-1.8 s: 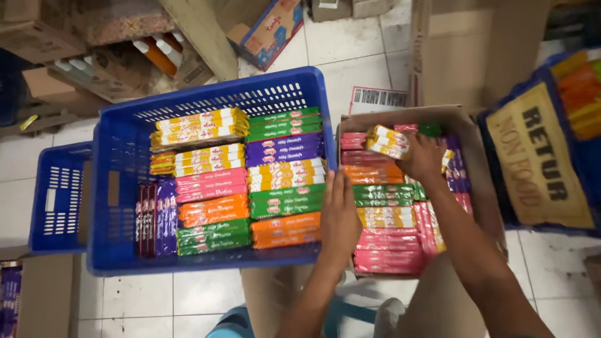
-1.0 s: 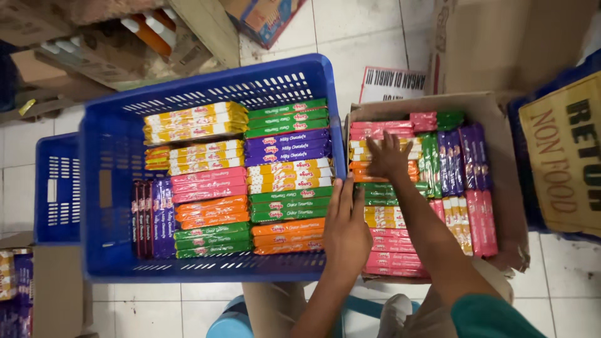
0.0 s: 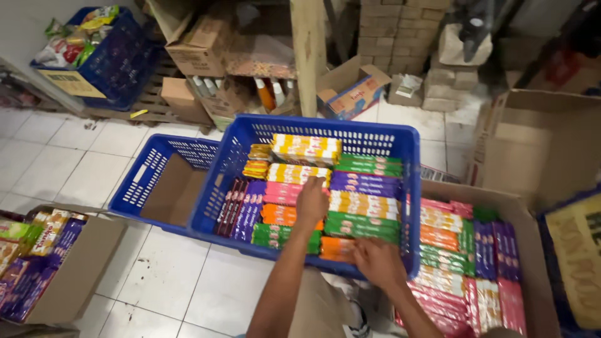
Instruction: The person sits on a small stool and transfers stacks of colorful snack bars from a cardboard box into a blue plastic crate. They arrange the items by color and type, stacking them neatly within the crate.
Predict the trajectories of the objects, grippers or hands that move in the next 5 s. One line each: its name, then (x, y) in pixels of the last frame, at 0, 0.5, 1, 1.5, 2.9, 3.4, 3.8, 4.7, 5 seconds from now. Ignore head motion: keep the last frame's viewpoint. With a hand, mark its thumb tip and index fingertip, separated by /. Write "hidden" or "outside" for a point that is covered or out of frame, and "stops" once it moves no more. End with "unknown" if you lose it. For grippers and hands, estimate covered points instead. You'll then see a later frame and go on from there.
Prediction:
yellow and white wafer pack stack: (306, 148) (308, 146) (354, 137) (478, 209) (437, 202) (443, 201) stops
orange wafer pack stack: (342, 250) (342, 250) (342, 250) (342, 250) (342, 250) (342, 250) (342, 250) (356, 242) (359, 243)
left hand: (320, 193)/(326, 179) (307, 152)/(321, 133) (341, 162)/(333, 128) (460, 242)/(455, 188) (436, 224)/(436, 209) (431, 217)/(429, 190) (339, 226)/(342, 214) (328, 229)/(325, 234) (321, 227)/(319, 231)
right hand: (358, 247)/(359, 244) (354, 249)/(368, 252) (354, 245)/(366, 225) (464, 247)/(485, 204) (417, 213)/(419, 193) (430, 226)/(434, 206) (370, 256)/(370, 243) (352, 248)/(357, 247) (352, 247)/(358, 247)

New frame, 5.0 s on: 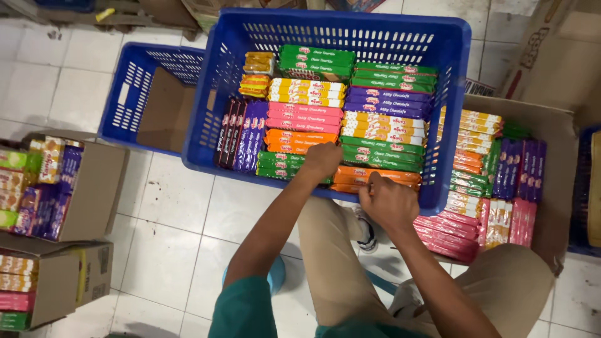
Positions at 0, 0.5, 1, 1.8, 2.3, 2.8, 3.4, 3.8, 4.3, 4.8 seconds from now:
orange wafer pack stack: (376, 180) (377, 182) (379, 181) (379, 185) (377, 182) (380, 181) (407, 180) (435, 208) (582, 317) (551, 217)
left hand: (332, 160)/(329, 166) (332, 171)/(334, 167) (335, 174)/(338, 161) (337, 181)/(338, 163) (334, 177)/(337, 154) (360, 172)/(366, 151) (406, 196)/(422, 171) (421, 225)/(441, 191) (539, 318)/outside (417, 267)/(420, 242)
right hand: (369, 188)/(375, 187) (369, 190)/(377, 187) (368, 189)/(377, 187) (370, 191)/(374, 186) (371, 189)/(372, 184) (439, 189)/(442, 183) (449, 237)/(450, 230) (472, 269)/(491, 253) (535, 305)/(600, 271) (524, 222)/(574, 211)

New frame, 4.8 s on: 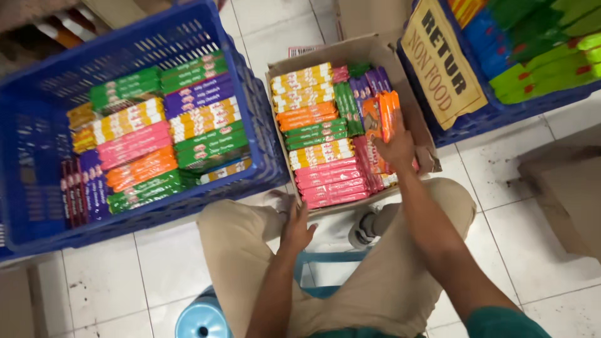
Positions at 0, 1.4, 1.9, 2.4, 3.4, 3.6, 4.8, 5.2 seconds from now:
orange wafer pack stack: (383, 122) (366, 160) stops
green wafer pack stack: (146, 192) (146, 192) (148, 193) (158, 194) (73, 176) (90, 176) (382, 140) (379, 140)
left hand: (317, 226)/(309, 202) (243, 206)/(242, 202) (169, 188)/(171, 176) (195, 175)/(197, 176) (48, 162)/(43, 159) (52, 136)/(42, 133) (296, 209)/(290, 189) (305, 213)/(304, 200)
right hand: (373, 138)/(400, 108) (332, 181)/(334, 161) (215, 209)/(208, 185) (224, 208)/(217, 183) (209, 213)/(208, 163) (207, 194)/(213, 101) (373, 146)/(386, 128) (358, 150)/(371, 131)

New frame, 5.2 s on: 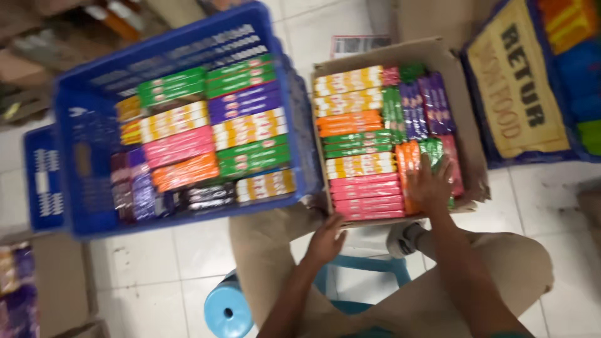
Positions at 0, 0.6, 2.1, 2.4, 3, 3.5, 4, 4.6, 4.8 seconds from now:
green wafer pack stack: (254, 156) (256, 161) (359, 139) (471, 155) (464, 153) (468, 163) (460, 166) stops
left hand: (345, 232)/(345, 218) (244, 186)/(239, 173) (335, 201)/(312, 140) (421, 215)/(409, 156) (360, 246)/(357, 229) (358, 254)/(358, 238) (363, 256)/(367, 245) (250, 169)/(248, 158) (260, 153)/(256, 121)
right hand: (410, 172)/(426, 153) (275, 229)/(270, 195) (349, 202)/(381, 125) (453, 193)/(495, 147) (455, 160)/(483, 134) (454, 155)/(470, 142) (407, 165)/(415, 149) (262, 184)/(268, 178) (260, 183)/(268, 181)

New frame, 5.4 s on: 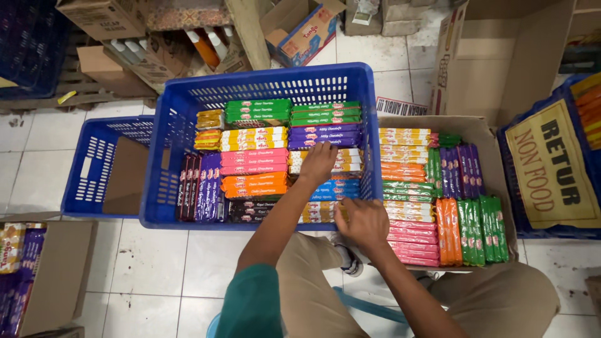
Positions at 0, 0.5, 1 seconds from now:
yellow and white wafer pack stack: (329, 161) (340, 146) (451, 190)
left hand: (328, 172)/(335, 150) (326, 169)/(321, 137) (438, 218)/(416, 166)
right hand: (335, 210)/(344, 208) (336, 211)/(344, 196) (442, 233)/(492, 159)

